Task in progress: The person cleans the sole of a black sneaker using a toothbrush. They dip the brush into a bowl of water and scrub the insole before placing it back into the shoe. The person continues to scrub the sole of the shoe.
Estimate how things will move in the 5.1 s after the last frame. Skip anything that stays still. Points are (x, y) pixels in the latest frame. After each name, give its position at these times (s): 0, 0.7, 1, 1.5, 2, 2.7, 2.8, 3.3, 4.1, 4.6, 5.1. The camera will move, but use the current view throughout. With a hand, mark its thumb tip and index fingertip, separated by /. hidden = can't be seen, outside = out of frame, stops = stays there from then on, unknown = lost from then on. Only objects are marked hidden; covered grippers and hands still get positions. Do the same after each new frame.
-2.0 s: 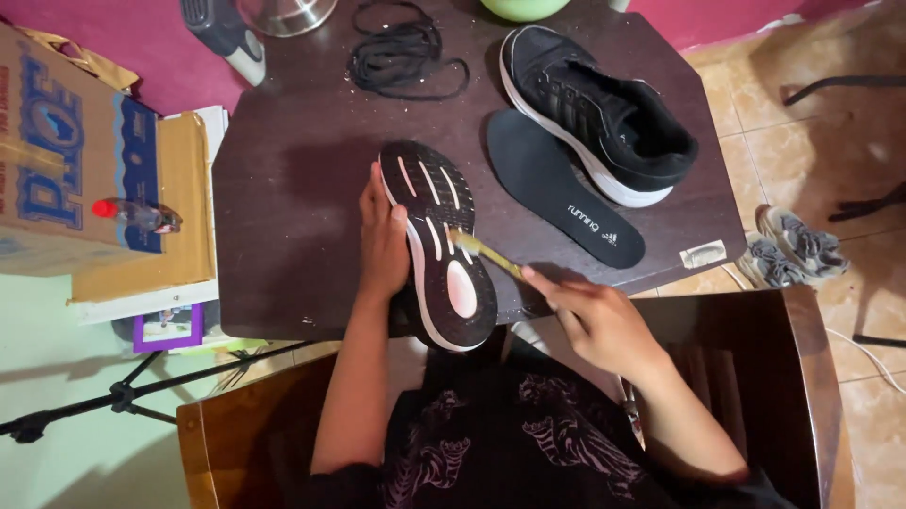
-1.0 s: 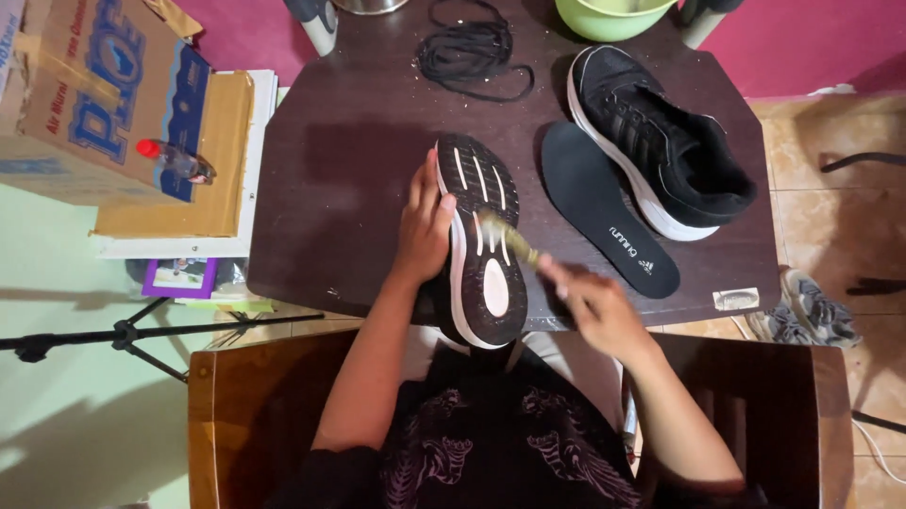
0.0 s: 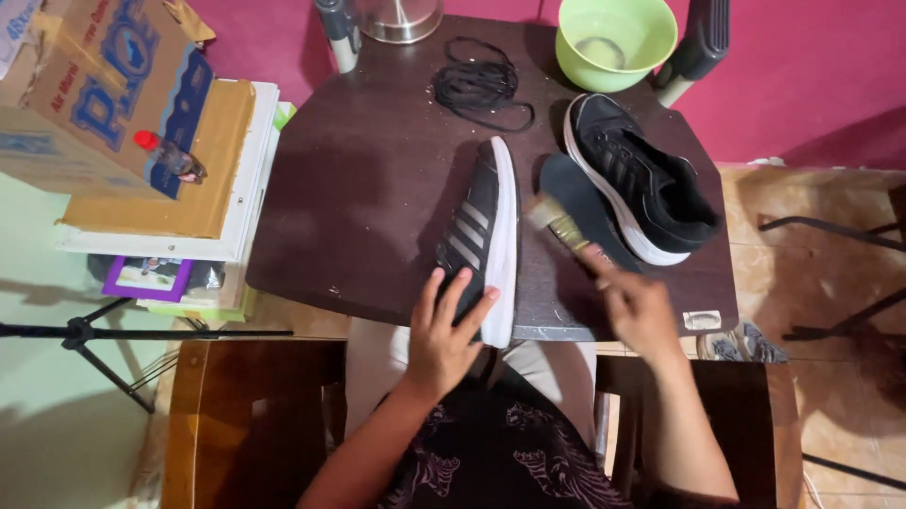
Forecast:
black sneaker with white sole: (481, 240) (443, 237) (429, 237) (443, 236) (443, 236) (438, 240) (433, 244) (438, 244) stops
yellow toothbrush: (569, 235) (576, 244) (532, 247) (527, 231) (534, 237) (529, 253) (497, 276) (498, 247) (525, 172) (531, 145) (539, 210)
left hand: (483, 318)/(499, 294) (412, 326)/(450, 306) (405, 320)/(425, 315) (391, 312)/(419, 306) (384, 310)/(426, 296) (376, 315)/(418, 298) (377, 321)/(413, 303) (378, 322)/(416, 306) (370, 326)/(415, 291) (377, 326)/(421, 294) (380, 323)/(429, 282)
right hand: (610, 287)/(590, 268) (606, 306)/(590, 271) (572, 301)/(552, 275) (582, 281)/(557, 257) (584, 294)/(559, 274) (568, 308)/(550, 290) (544, 310)/(515, 286) (558, 293)/(530, 264) (565, 234)/(543, 187) (577, 205)/(549, 162) (581, 270)/(560, 226)

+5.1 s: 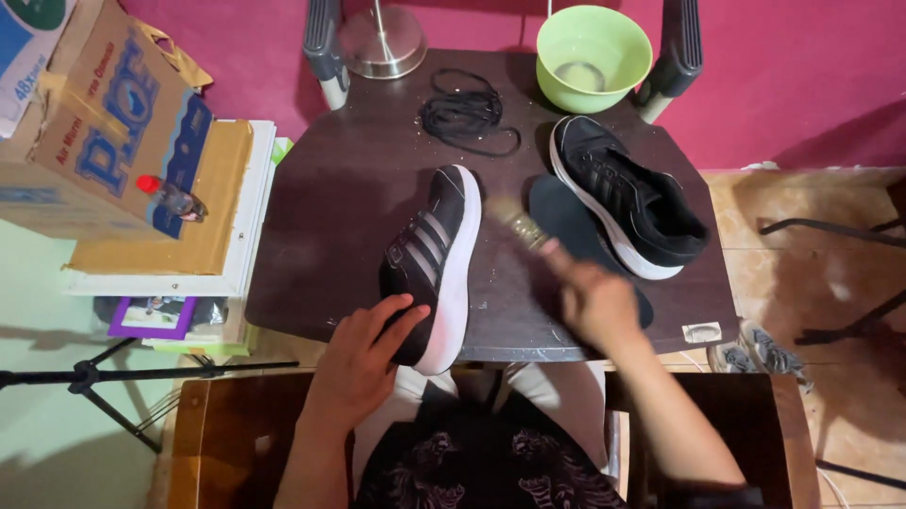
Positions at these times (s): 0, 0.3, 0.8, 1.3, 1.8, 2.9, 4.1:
black sneaker with white sole: (432, 266) (438, 264) (454, 264) (433, 286) (424, 275) stops
yellow toothbrush: (528, 230) (526, 228) (588, 266) (505, 300) (487, 306) (483, 331) (458, 404)
left hand: (374, 352)/(420, 309) (392, 340)/(431, 303) (459, 270)/(419, 174) (444, 193)/(424, 168) (445, 179)/(430, 170) (441, 182)/(428, 195) (436, 181)/(428, 197)
right hand: (574, 288)/(549, 246) (563, 282)/(542, 248) (614, 324)/(615, 297) (575, 317)/(567, 325) (539, 324)/(543, 339) (543, 365)/(519, 346) (510, 418)/(474, 413)

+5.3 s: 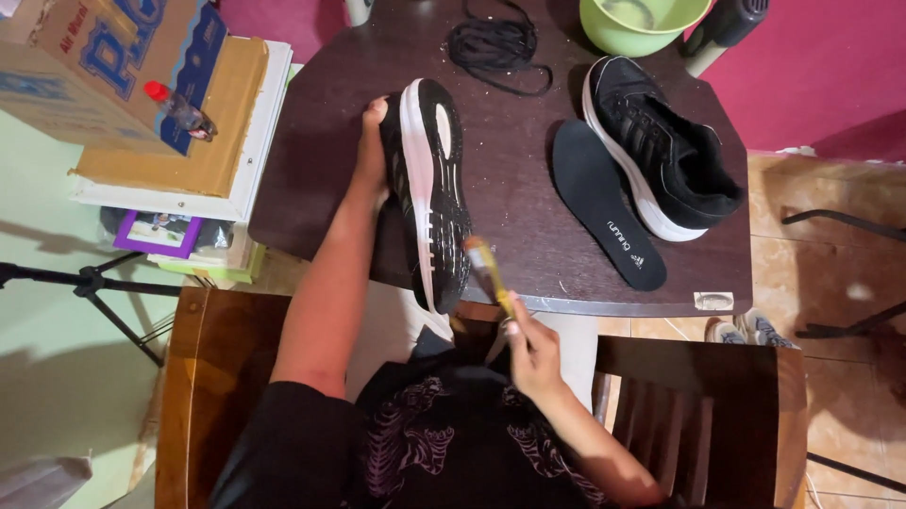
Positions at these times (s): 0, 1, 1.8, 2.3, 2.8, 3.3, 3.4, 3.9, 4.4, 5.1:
black sneaker with white sole: (428, 195) (417, 199) (415, 199) (417, 198) (416, 200) (409, 208) (410, 210) (414, 215) (413, 219) (411, 222)
yellow toothbrush: (494, 280) (488, 262) (478, 271) (472, 276) (473, 272) (478, 202) (464, 178) (485, 161) (483, 168) (477, 170)
left hand: (385, 91)/(396, 89) (366, 95)/(396, 100) (363, 95)/(400, 100) (361, 104)/(388, 89) (360, 112)/(392, 98) (377, 102)/(414, 101) (374, 107)/(409, 105) (377, 114)/(398, 103) (381, 115)/(404, 104) (382, 117)/(406, 109)
right hand: (516, 328)/(512, 300) (513, 329)/(501, 294) (508, 339)/(491, 305) (509, 343)/(491, 311) (512, 338)/(499, 301) (521, 269)/(503, 238) (508, 242)/(488, 212) (531, 225)/(508, 197) (536, 217)/(512, 210) (535, 220)/(507, 201)

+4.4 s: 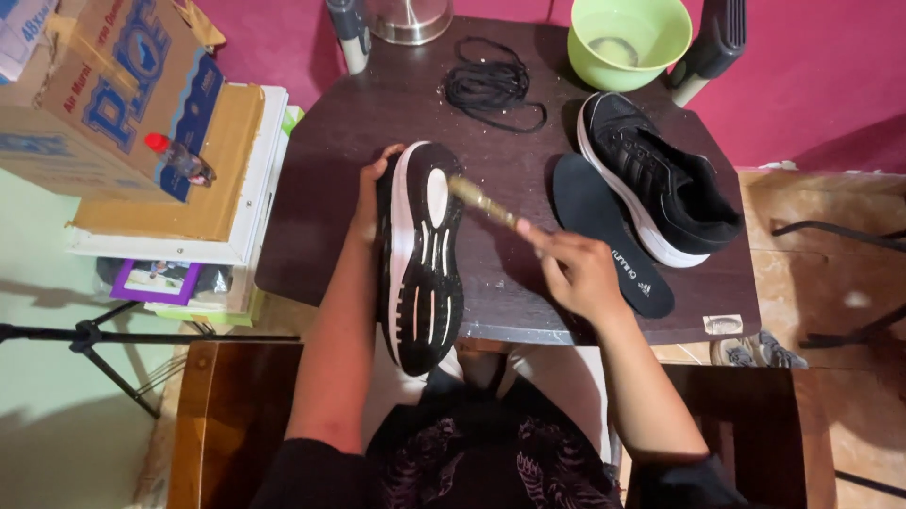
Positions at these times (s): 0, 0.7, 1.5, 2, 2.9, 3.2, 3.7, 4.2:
black sneaker with white sole: (420, 257) (418, 260) (414, 261) (417, 261) (416, 260) (431, 263) (457, 294) (451, 297)
yellow toothbrush: (491, 208) (486, 210) (488, 207) (497, 194) (581, 261) (586, 262) (543, 195) (504, 231)
left hand: (386, 159)/(407, 148) (386, 160)/(409, 151) (385, 159)/(409, 151) (388, 160)/(415, 150) (390, 158)/(414, 146) (397, 162)/(425, 146) (393, 200)/(426, 170) (389, 211)/(419, 182)
right hand: (546, 253)/(522, 247) (546, 256)/(517, 239) (535, 249)/(513, 236) (540, 247)/(517, 231) (594, 319)/(594, 293) (591, 325)/(597, 294) (562, 280)/(560, 239) (536, 305)/(525, 265)

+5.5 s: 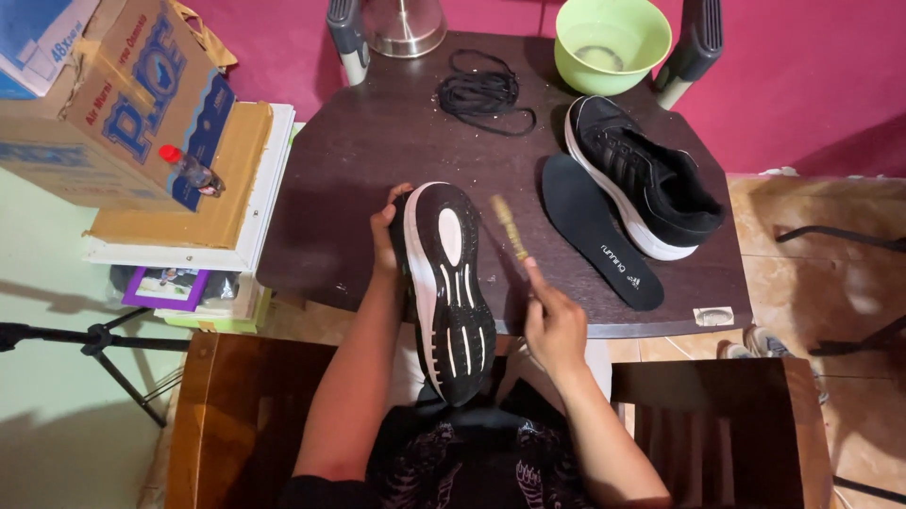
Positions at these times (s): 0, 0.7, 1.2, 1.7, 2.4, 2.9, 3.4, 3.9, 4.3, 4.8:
black sneaker with white sole: (446, 290) (448, 290) (447, 292) (448, 291) (448, 292) (444, 293) (405, 282) (477, 194) (442, 203) (408, 172)
yellow toothbrush: (512, 235) (512, 255) (519, 231) (514, 242) (520, 237) (501, 242) (596, 237) (605, 240) (605, 239) (622, 252)
left hand: (390, 205)/(410, 189) (393, 204)/(413, 188) (392, 204)/(413, 189) (394, 206)/(414, 190) (394, 207)/(416, 191) (392, 207)/(413, 191) (353, 196)/(383, 176) (513, 211)/(549, 148) (455, 272)/(494, 265) (514, 361)/(552, 324)
right hand: (535, 301)/(525, 268) (546, 316)/(528, 286) (547, 298)/(534, 264) (542, 307)/(531, 276) (544, 303)/(534, 271) (526, 303)/(518, 276) (587, 292)/(605, 260) (591, 299)/(609, 271) (594, 300)/(608, 270) (604, 308)/(624, 278)

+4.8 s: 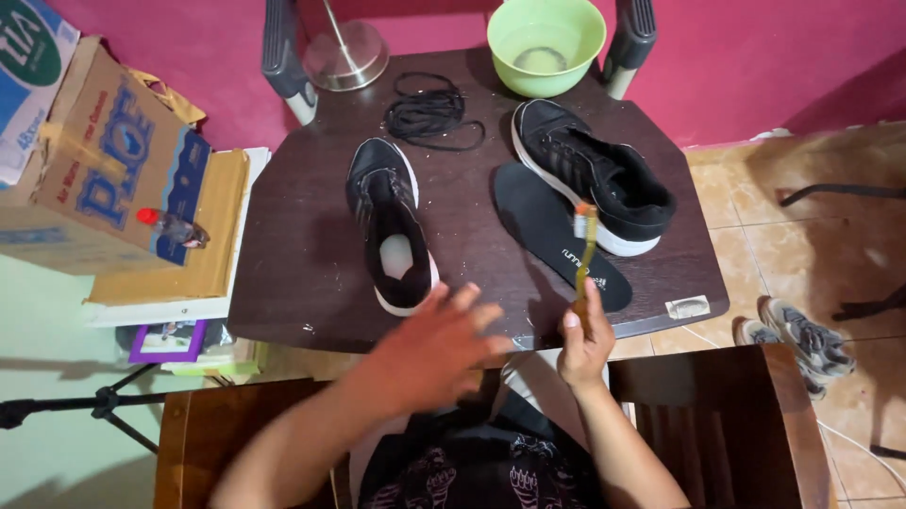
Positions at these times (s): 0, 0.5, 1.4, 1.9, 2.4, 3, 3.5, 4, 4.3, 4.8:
yellow toothbrush: (585, 257) (673, 289) (590, 262) (641, 151) (574, 50) (580, 25) (572, 37) (573, 45) (570, 18) (578, 27)
black insole: (555, 236) (555, 236) (513, 296) (512, 292) (502, 290) stops
left hand: (478, 388)/(511, 345) (478, 306)/(492, 291) (472, 290)/(459, 244) (470, 336)/(457, 285) (476, 337)/(445, 290) (471, 332)/(442, 290) (473, 330)/(442, 306) (474, 331)/(437, 316) (472, 332)/(437, 315) (466, 331)/(443, 308)
right hand: (575, 317)/(590, 283) (618, 309)/(647, 340) (568, 317)/(603, 319) (660, 208)/(664, 201) (606, 69)/(593, 51) (602, 54)/(597, 37) (607, 81)/(593, 48) (605, 85)/(591, 53) (593, 67)/(587, 34) (595, 86)/(590, 41)

